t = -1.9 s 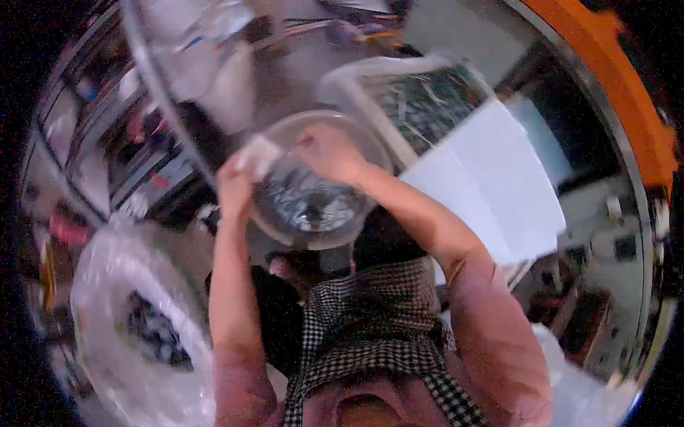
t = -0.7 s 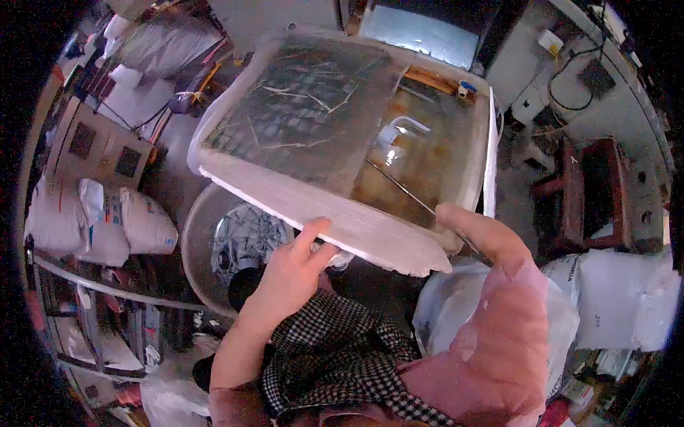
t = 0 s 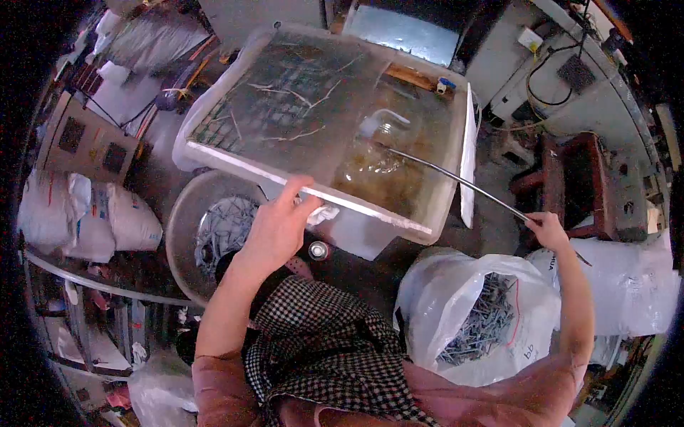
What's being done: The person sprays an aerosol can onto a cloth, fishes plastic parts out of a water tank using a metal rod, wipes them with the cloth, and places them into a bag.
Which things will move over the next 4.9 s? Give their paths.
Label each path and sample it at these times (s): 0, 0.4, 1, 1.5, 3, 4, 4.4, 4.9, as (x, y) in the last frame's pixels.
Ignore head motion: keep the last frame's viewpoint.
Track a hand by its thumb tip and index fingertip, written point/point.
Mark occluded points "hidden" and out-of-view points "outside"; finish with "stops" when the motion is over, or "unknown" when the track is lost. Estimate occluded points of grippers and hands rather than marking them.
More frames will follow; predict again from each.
white cloth: (323, 213) (322, 215) (315, 218) (318, 210) (323, 207) (199, 237) (171, 263) (169, 265)
white foam board: (326, 208) (325, 202) (311, 200) (319, 190) (322, 200) (329, 160) stops
long metal rod: (465, 183) (448, 155) (405, 140) (389, 137) (423, 168) (431, 224) stops
left hand: (301, 216)/(314, 205) (302, 216)/(314, 205) (304, 220)/(317, 206) (311, 215)/(322, 204) (304, 207)/(315, 200) (187, 239)/(194, 227) (166, 265)/(168, 258) (164, 264)/(166, 258)
right hand: (527, 221)/(528, 216) (507, 195)/(507, 188) (447, 168)/(449, 165) (414, 155)/(415, 154) (475, 180)/(474, 176) (230, 177)/(228, 166) (286, 235)/(282, 215) (317, 259)/(317, 229)

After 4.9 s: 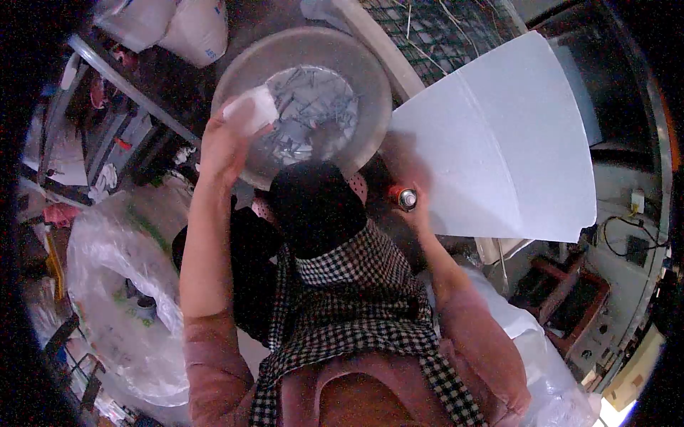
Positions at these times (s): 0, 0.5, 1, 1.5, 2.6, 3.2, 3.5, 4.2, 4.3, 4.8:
white cloth: (252, 109) (288, 99) (309, 96) (324, 89) (333, 95) (312, 97) (278, 94) (158, 122) (156, 126) (145, 125)
orange aerosol can: (403, 196) (412, 151) (387, 144) (362, 125) (356, 120) (391, 163) (393, 188) hidden hidden hidden
gray plastic ring with handle: hidden hidden hidden hidden hidden hidden hidden (281, 123) (280, 125) (265, 102)
left hand: (249, 103)/(252, 95) (282, 92)/(286, 84) (306, 94)/(305, 82) (320, 96)/(318, 80) (328, 102)/(333, 89) (314, 101)/(307, 90) (282, 102)/(275, 91) (153, 124)/(155, 117) (150, 129)/(152, 123) (141, 134)/(142, 126)
right hand: (393, 206)/(416, 181) (419, 156)/(449, 126) (393, 132)/(411, 67) (342, 128)/(342, 79) (347, 129)/(340, 92) (379, 168)/(397, 142) (384, 193)/(399, 174) (317, 137)/(319, 119) (292, 137)/(294, 113) (271, 116)/(268, 87)

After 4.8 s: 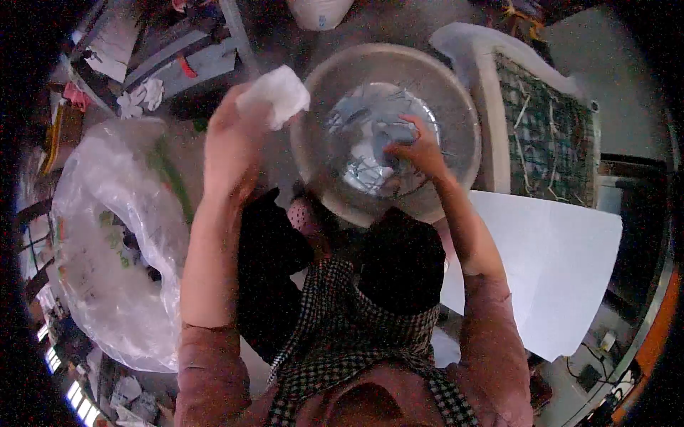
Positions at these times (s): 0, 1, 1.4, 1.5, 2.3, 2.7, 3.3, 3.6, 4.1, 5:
white cloth: (276, 96) (310, 232) (411, 269) (417, 269) (428, 276) (371, 250) (424, 248) (475, 236) (401, 250) (366, 197)
gray plastic ring with handle: (393, 138) (355, 323) (414, 305) (422, 277) (408, 252) (415, 274) (469, 231) (441, 151) (446, 297) (464, 254)
left hand: (266, 107)/(266, 91) (287, 245)/(311, 217) (374, 310)/(413, 285) (377, 313)/(420, 292) (404, 322)/(450, 303) (330, 255)/(405, 243) (393, 278)/(437, 276) (416, 279)/(474, 256) (375, 264)/(436, 243) (340, 266)/(401, 231)
right hand: (387, 152)/(399, 119) (351, 307)/(389, 246) (457, 272)/(449, 205) (473, 271)/(458, 202) (478, 248)/(465, 200) (488, 230)/(465, 184) (440, 223)/(447, 179) (442, 208)/(459, 167) (488, 263)/(491, 242) (518, 217)/(500, 177)

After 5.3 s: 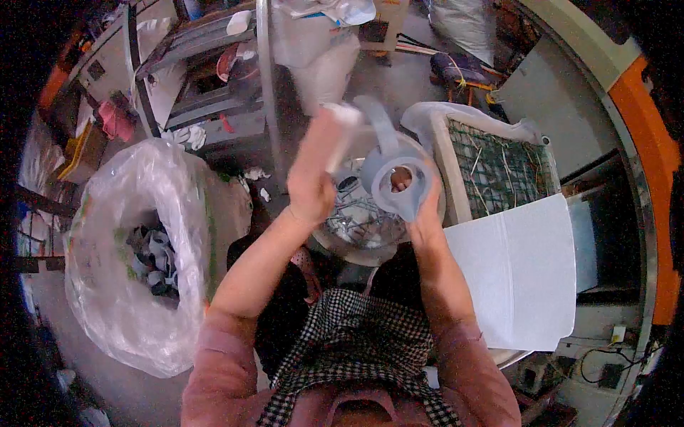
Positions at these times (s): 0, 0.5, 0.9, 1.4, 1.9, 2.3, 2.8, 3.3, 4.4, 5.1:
white cloth: (342, 116) (351, 150) (341, 139) (335, 142) (327, 139) (340, 173) (310, 154) (307, 146) (297, 132) (351, 141)
gray plastic ring with handle: (397, 174) (385, 184) (385, 184) (363, 174) (359, 192) (359, 202) (357, 197) (353, 208) (368, 223) (381, 187)
left hand: (341, 160)/(355, 133) (358, 158)/(345, 139) (344, 135)/(351, 130) (342, 143)/(349, 139) (332, 135)/(337, 128) (343, 165)/(336, 135) (316, 140)/(332, 165) (299, 126)/(327, 116) (294, 120)/(319, 119) (361, 146)/(357, 143)
right hand: (419, 156)/(404, 150) (413, 156)/(400, 153) (416, 158)/(403, 156) (359, 192)/(371, 151) (365, 198)/(365, 171) (364, 203)/(361, 178) (386, 198)/(370, 181) (353, 221)/(349, 191) (366, 203)/(343, 205) (396, 182)/(346, 193)

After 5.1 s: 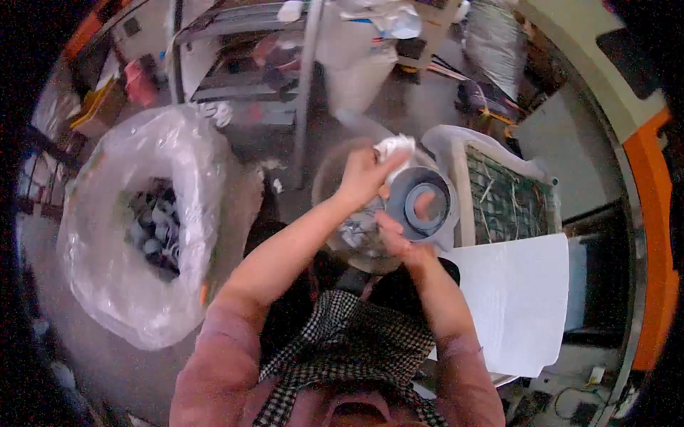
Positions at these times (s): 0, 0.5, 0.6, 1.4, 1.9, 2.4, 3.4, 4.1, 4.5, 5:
white cloth: (394, 152) (177, 180) (191, 206) (292, 145) (320, 146) (405, 182) (373, 136) (367, 151) (352, 146) (345, 135)
gray plastic ring with handle: (418, 200) (303, 175) (206, 174) hidden hidden hidden hidden hidden hidden hidden
gray plastic ring with handle: hidden hidden hidden (364, 186) (391, 149) (418, 195) (424, 210) (419, 211) (406, 208) (401, 219)
left hand: (404, 158)/(398, 154) (171, 170)/(189, 168) (172, 194)/(189, 195) (293, 136)/(292, 138) (324, 137)/(323, 135) (415, 173)/(395, 154) (378, 121)/(391, 147) (378, 143)/(381, 142) (358, 141)/(343, 143) (359, 126)/(378, 135)
right hand: (433, 198)/(385, 199) (279, 163)/(264, 162) (204, 165)/(203, 152) (362, 195)/(367, 187) (410, 135)/(400, 134) (437, 163)/(423, 161) (443, 184)/(435, 186) (442, 187)/(446, 200) (408, 213)/(428, 220) (420, 184)/(408, 187)

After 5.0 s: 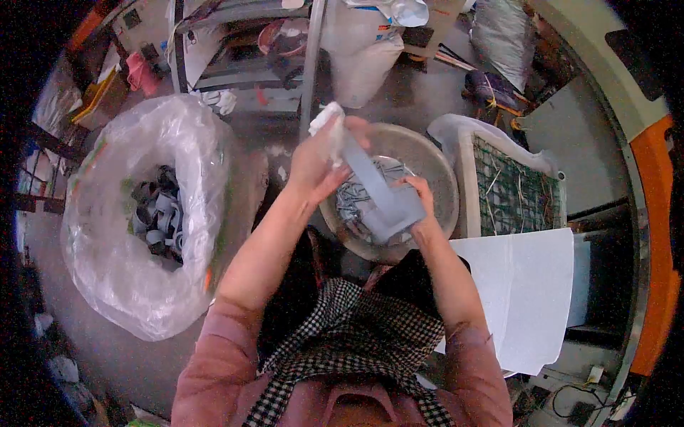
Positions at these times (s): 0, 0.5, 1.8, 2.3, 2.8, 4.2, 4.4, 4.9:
white cloth: (330, 128) (375, 163) (356, 128) (369, 141) (354, 130) (368, 154) (375, 163) (377, 182)
gray plastic ring with handle: (390, 207) (394, 198) (381, 196) (384, 193) (382, 197) (408, 156) (409, 153) (404, 175)
left hand: (343, 120)/(363, 127) (390, 166)/(386, 151) (359, 115)/(339, 93) (375, 136)/(367, 129) (353, 121)/(334, 99) (374, 143)/(363, 131) (388, 153)/(362, 123) (386, 178)/(374, 176)
right hand: (408, 174)/(397, 177) (412, 164)/(395, 162) (404, 164)/(363, 182) (410, 165)/(367, 184) (405, 168)/(370, 180) (386, 181)/(408, 148) (392, 183)/(407, 148) (396, 195)/(402, 159)

